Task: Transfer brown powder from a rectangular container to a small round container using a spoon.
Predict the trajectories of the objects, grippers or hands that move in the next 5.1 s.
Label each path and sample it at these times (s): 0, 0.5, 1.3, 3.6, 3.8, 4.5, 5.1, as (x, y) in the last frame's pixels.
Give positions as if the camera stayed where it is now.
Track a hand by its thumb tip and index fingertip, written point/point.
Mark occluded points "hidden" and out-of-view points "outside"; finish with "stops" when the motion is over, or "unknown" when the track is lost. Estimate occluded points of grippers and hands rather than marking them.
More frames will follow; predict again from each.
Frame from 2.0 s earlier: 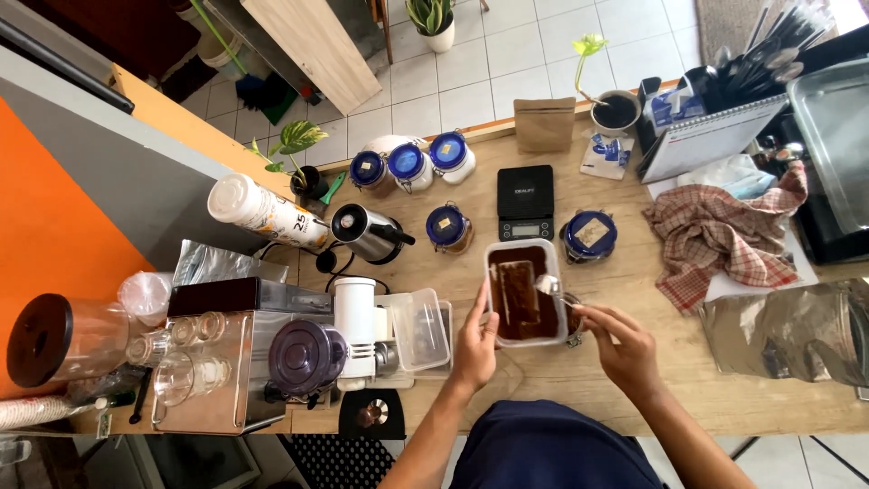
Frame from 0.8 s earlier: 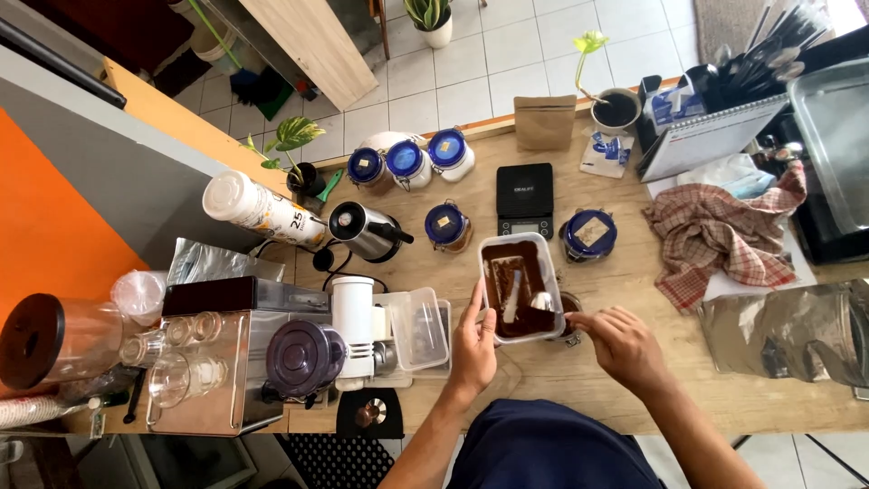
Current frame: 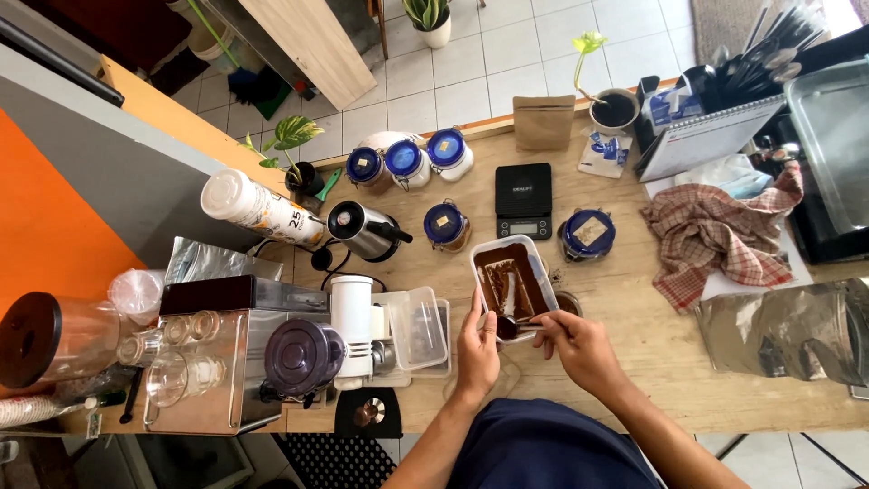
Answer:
clear rectangular plastic container of brown powder: (513, 288) (507, 291) (497, 317) (506, 330) stops
metal measuring spoon: (521, 326) (537, 316) (572, 324) stops
left hand: (490, 312)/(477, 286) (487, 311)/(474, 288) (492, 337)/(473, 320) unknown
right hand: (546, 320)/(531, 323) (573, 312)/(555, 310) (587, 349)/(577, 339) (653, 391)/(653, 393) (664, 397)/(665, 405) (602, 359)/(615, 341) (550, 334)/(579, 282)

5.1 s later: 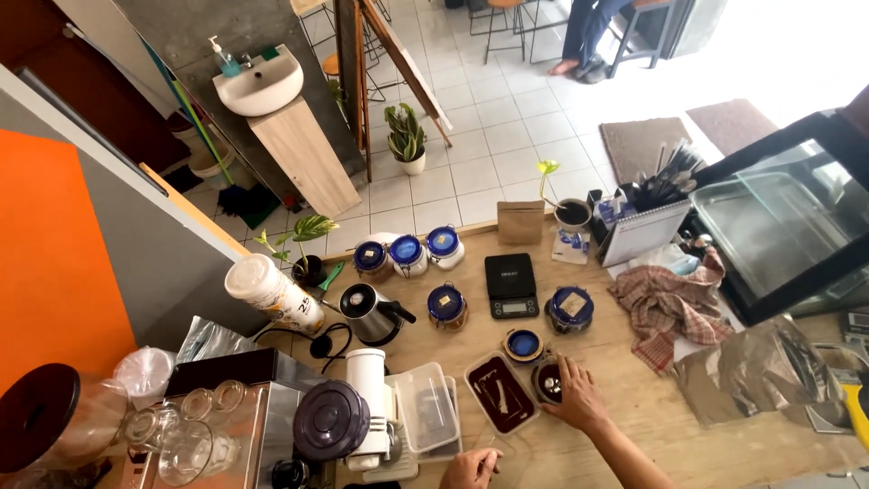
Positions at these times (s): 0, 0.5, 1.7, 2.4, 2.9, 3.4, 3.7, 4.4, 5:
clear rectangular plastic container of brown powder: (501, 394) (501, 394) (489, 391) (490, 390) (492, 391) (503, 394) (513, 384) (538, 356) (567, 365)
metal measuring spoon: (553, 386) (553, 386) (567, 394) (575, 392) (564, 392) (561, 384) (570, 391) (587, 340) (555, 356)
left hand: (493, 456)/(499, 457) (511, 451)/(515, 450) (477, 421)/(465, 427) (475, 423)/(467, 415) (479, 426)/(471, 422) (485, 427)/(487, 431) (489, 417)/(485, 407) (514, 396)/(508, 381) (529, 402)/(523, 377)
right hand: (541, 405)/(562, 351) (541, 405)/(557, 351) (584, 396)/(585, 400) (598, 405)/(594, 398) (586, 399)/(581, 403) (581, 399)/(575, 406) (585, 403)/(580, 409) (608, 359)/(595, 342) (576, 379)/(560, 363)

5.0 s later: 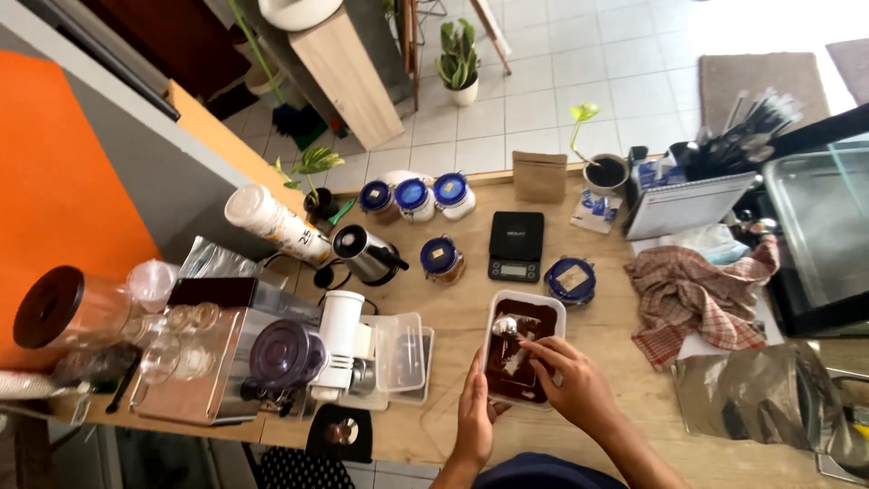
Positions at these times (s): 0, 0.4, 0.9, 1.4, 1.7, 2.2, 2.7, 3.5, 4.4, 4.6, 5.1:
clear rectangular plastic container of brown powder: (523, 348) (520, 349) (517, 352) (516, 345) (523, 349) (509, 345) (514, 342) (516, 341) (506, 331) (499, 329) (479, 331)
metal measuring spoon: (517, 336) (513, 344) (507, 363) (509, 385) (519, 389) (531, 387) (529, 336) (541, 314) (518, 372) (500, 374) (528, 351)
left hand: (479, 376)/(485, 348) (477, 380)/(484, 349) (476, 370)/(480, 346) (473, 363)/(482, 342) (480, 367)/(488, 345) (471, 365)/(474, 339) (476, 364)/(477, 335) (477, 361)/(478, 333) (469, 359)/(470, 327) (473, 367)/(466, 333) (456, 360)/(451, 326)
right hand: (536, 362)/(524, 343) (532, 367)/(524, 356) (513, 384)/(512, 370) (519, 405)/(515, 394) (530, 409)/(528, 399) (536, 398)/(543, 393) (546, 360)/(539, 349) (554, 343)/(542, 325) (520, 379)/(521, 379) (512, 379)/(506, 377) (566, 340)/(544, 341)

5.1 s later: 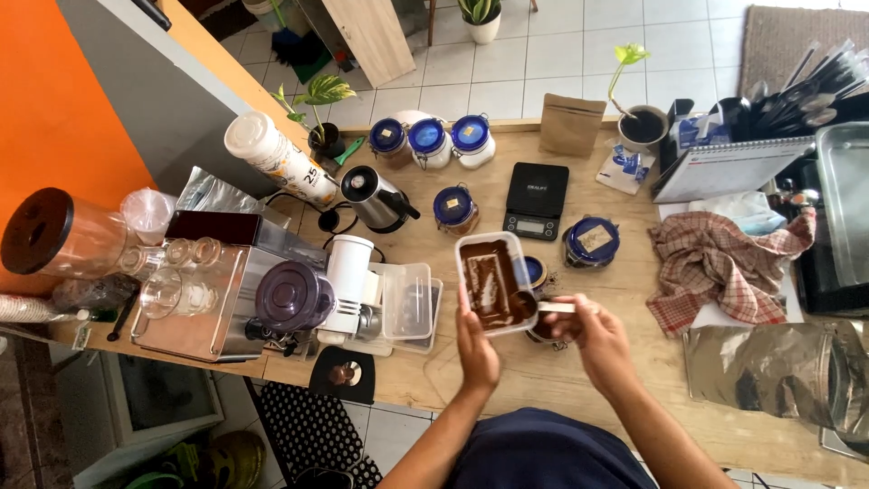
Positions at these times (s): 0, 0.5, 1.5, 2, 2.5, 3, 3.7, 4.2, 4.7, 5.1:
clear rectangular plastic container of brown powder: (496, 283) (471, 289) (508, 295) (523, 308) (523, 310) (527, 310) (530, 311) (530, 305) (512, 290) (495, 294)
metal measuring spoon: (542, 307) (556, 326) (557, 329) (566, 334) (563, 329) (565, 331) (567, 334) (570, 331) (560, 330) (558, 322)
left hand: (471, 310)/(466, 276) (446, 313)/(440, 290) (476, 323)/(474, 291) (487, 330)/(488, 301) (482, 330)/(487, 300) (486, 331)/(491, 301) (491, 332)/(496, 302) (497, 333)/(494, 299) (476, 320)/(470, 286) (459, 314)/(467, 288)
right hand: (582, 298)/(559, 297) (559, 338)/(554, 331) (579, 355)/(560, 337) (569, 351)/(562, 331) (572, 347)/(563, 328) (575, 346)/(566, 332) (574, 349)/(565, 336) (573, 349)/(566, 338) (572, 346)/(562, 334) (572, 341)/(561, 328)

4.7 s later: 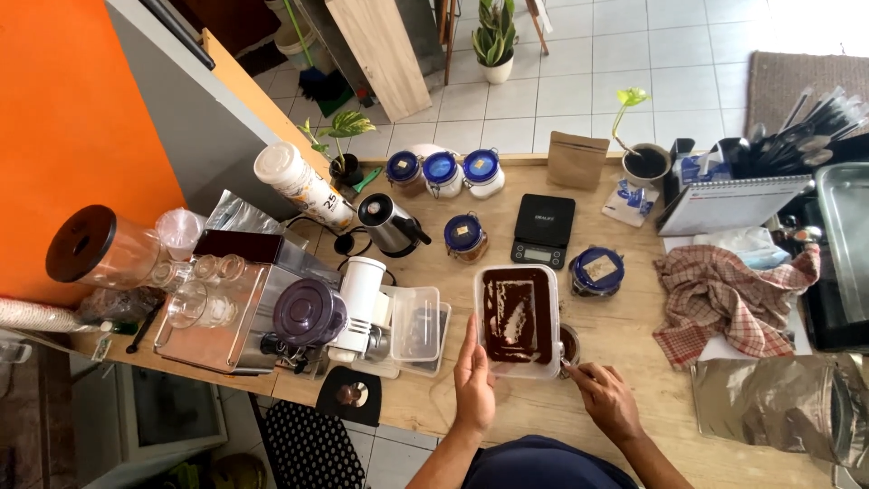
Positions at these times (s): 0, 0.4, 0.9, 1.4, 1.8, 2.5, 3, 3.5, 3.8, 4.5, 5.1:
clear rectangular plastic container of brown powder: (516, 321) (499, 324) (500, 336) (503, 341) (531, 352) (536, 356) (541, 359) (530, 350) (519, 337) stops
metal measuring spoon: (565, 363) (563, 355) (565, 345) (582, 330) (601, 329) (561, 334) (539, 325) (508, 335) (514, 366) (554, 357) (547, 356)
left hand: (480, 350)/(475, 315) (464, 343)/(472, 317) (460, 347)/(473, 326) (461, 349)/(479, 325) (489, 359)/(483, 322) (508, 373)/(492, 332) (512, 375)/(500, 333) (494, 360)/(487, 321) (483, 347)/(475, 309) (480, 343)/(473, 304) (487, 339)/(484, 302)
right hand: (577, 380)/(568, 367) (577, 375)/(566, 361) (575, 366)/(568, 349) (598, 345)/(592, 332) (632, 343)/(616, 344) (562, 350)/(564, 339) (542, 346)/(542, 336) (535, 362)/(519, 342) (554, 386)/(523, 374) (570, 372)/(561, 368) (554, 367)/(550, 368)

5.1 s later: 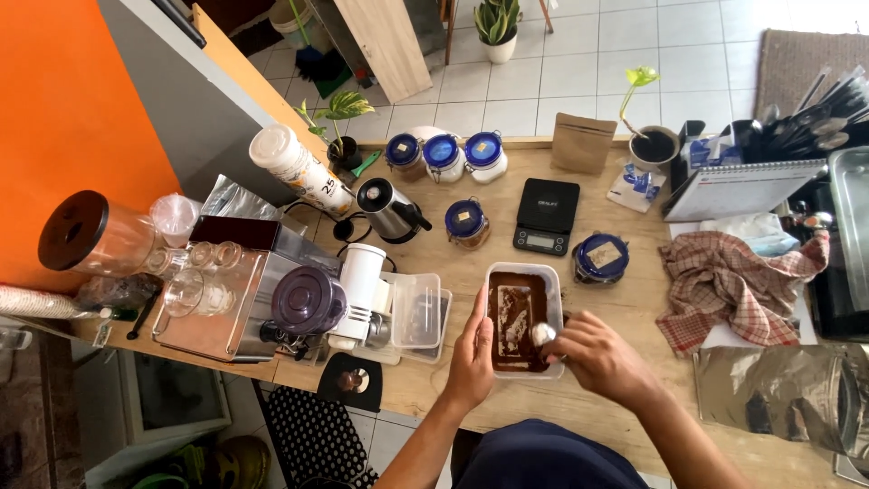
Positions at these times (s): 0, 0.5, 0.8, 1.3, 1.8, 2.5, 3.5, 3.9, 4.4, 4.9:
clear rectangular plastic container of brown powder: (524, 321) (518, 310) (516, 308) (493, 315) (493, 334) (511, 360) (509, 322) (504, 311) (490, 306) (495, 321)
metal measuring spoon: (550, 340) (535, 347) (517, 347) (578, 320) (565, 344) (573, 342) (567, 340) (564, 338) (574, 322) (568, 326)
left hand: (489, 322)/(486, 286) (484, 317)/(477, 282) (481, 318)/(473, 284) (469, 320)/(460, 291) (459, 336)/(457, 311) (475, 357)/(476, 328) (475, 323)/(475, 295) (462, 315)/(465, 287) (450, 332)/(438, 296) (457, 345)/(442, 305)
right hand: (557, 351)/(552, 352) (542, 341)/(537, 348) (539, 337)/(521, 344) (611, 316)/(586, 314) (565, 366)/(562, 352) (585, 352)/(580, 340) (578, 365)/(576, 359) (578, 361)/(577, 357) (584, 346)/(573, 336) (579, 352)/(571, 343)

